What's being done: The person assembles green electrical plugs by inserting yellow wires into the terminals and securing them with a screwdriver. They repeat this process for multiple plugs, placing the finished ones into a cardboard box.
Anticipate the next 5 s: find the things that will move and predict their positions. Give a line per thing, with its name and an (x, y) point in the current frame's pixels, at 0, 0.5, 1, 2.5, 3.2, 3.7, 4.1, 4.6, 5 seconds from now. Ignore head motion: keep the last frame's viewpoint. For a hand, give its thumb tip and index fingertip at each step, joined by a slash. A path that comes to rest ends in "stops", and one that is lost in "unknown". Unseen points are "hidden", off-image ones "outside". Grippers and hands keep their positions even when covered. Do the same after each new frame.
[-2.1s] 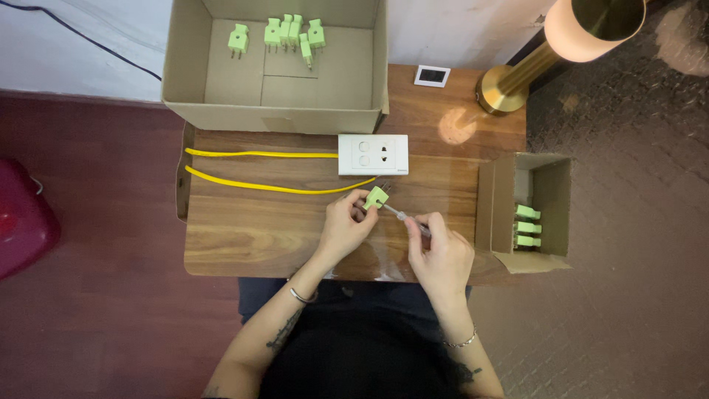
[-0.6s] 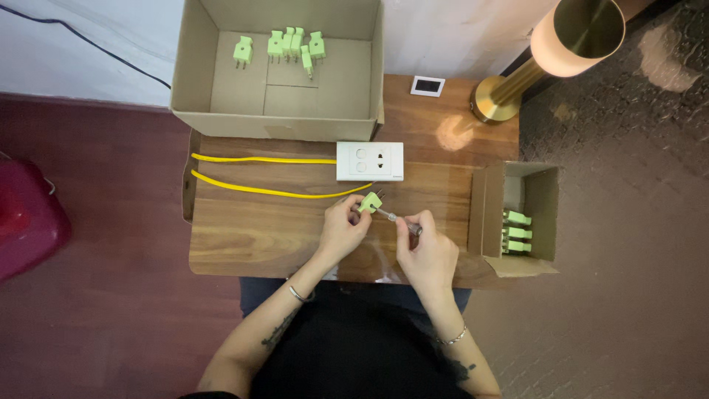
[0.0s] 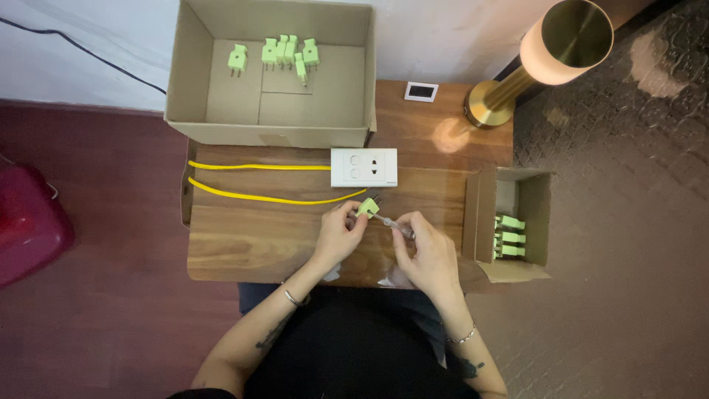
green electrical plug: (368, 208) (367, 209) (368, 209) (366, 206) (375, 212) (505, 221) hidden hidden hidden
clear-handled screwdriver: (393, 225) (392, 223) (394, 225) (425, 194) (414, 188) stops
left hand: (363, 215)/(365, 209) (363, 214)/(365, 208) (363, 218)/(364, 208) (363, 217)/(363, 206) (372, 218)/(373, 212) (502, 232)/(500, 217) (507, 217)/(516, 222) (495, 229)/(503, 218) (502, 230)/(506, 222)
right hand: (394, 235)/(397, 226) (393, 227)/(401, 226) (395, 225)/(407, 234) (425, 203)/(436, 205) (419, 204)/(431, 198) (425, 199)/(430, 195) (433, 205)/(437, 200) (430, 201)/(433, 197) (431, 199)/(433, 194)

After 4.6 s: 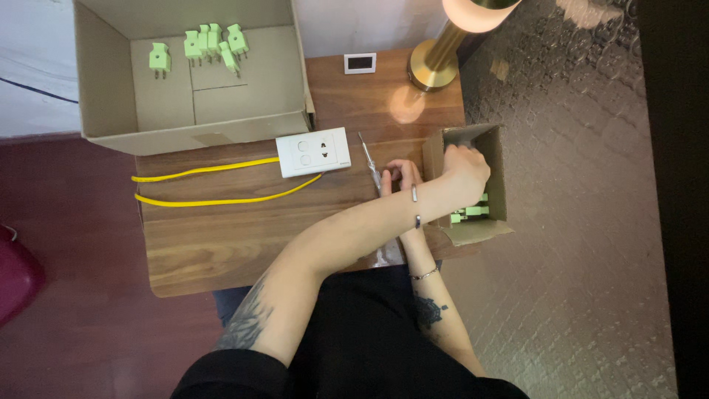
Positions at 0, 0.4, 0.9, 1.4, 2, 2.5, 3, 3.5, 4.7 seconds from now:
green electrical plug: (228, 55) (228, 55) (228, 55) (228, 55) (228, 55) (218, 42) (206, 27) (191, 8) (330, 201)
left hand: (460, 188)/(467, 176) (466, 188)/(469, 179) (470, 176)/(469, 174) (469, 176)/(471, 174) (479, 168)/(485, 174) (250, 47)/(252, 55) (237, 53)/(230, 39) (223, 49)/(210, 36) (334, 213)/(327, 198)

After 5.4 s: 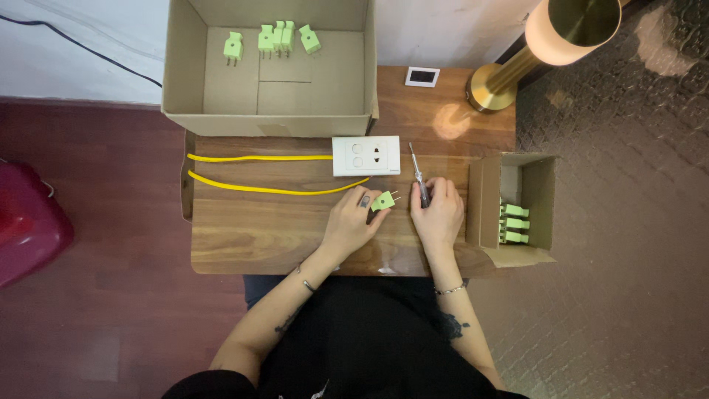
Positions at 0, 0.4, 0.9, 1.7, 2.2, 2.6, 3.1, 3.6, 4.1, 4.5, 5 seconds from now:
clear-handled screwdriver: (419, 176) (428, 187) (420, 194) (406, 192) (398, 194) (394, 196) (402, 198) (398, 193) (398, 193) (395, 196) (396, 200)
right hand: (416, 188)/(429, 188) (424, 191)/(435, 190) (403, 195)/(416, 195) (389, 188)/(406, 190) (380, 195)/(395, 193) (383, 198)/(382, 195) (392, 207)/(396, 186) (391, 194)/(394, 189) (382, 202)/(387, 183) (395, 195)/(384, 193) (383, 206)/(390, 197)

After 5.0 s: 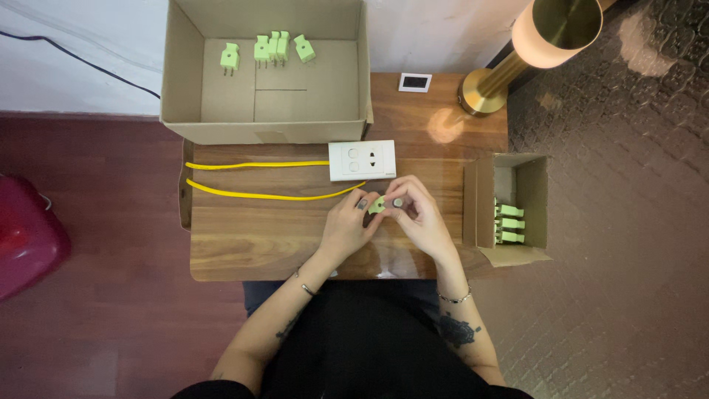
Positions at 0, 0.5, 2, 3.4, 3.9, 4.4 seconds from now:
right hand: (380, 210)/(387, 200) (378, 214)/(386, 189) (383, 209)/(381, 182) (390, 202)/(376, 194) (378, 212)/(385, 202) (384, 206)/(379, 182)

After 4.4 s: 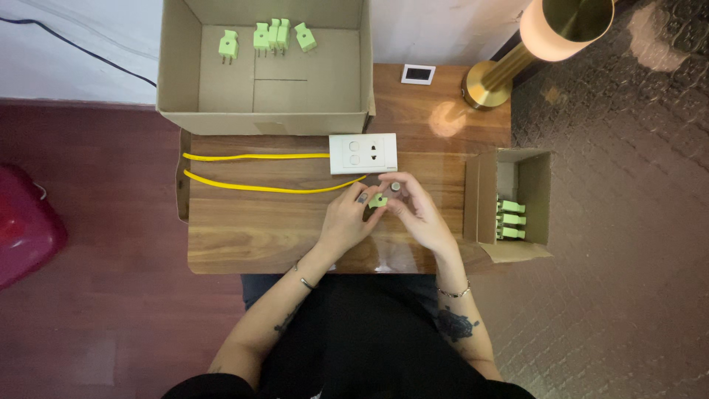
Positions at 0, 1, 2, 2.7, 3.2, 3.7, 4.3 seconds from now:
clear-handled screwdriver: (391, 191) (394, 198) (395, 193) (407, 192) (428, 165) stops
right hand: (386, 200)/(380, 176) (379, 207)/(386, 190) (387, 196)/(390, 186) (400, 192)/(404, 182) (429, 174)/(437, 178) (429, 183)/(428, 179) (404, 199)/(401, 193)

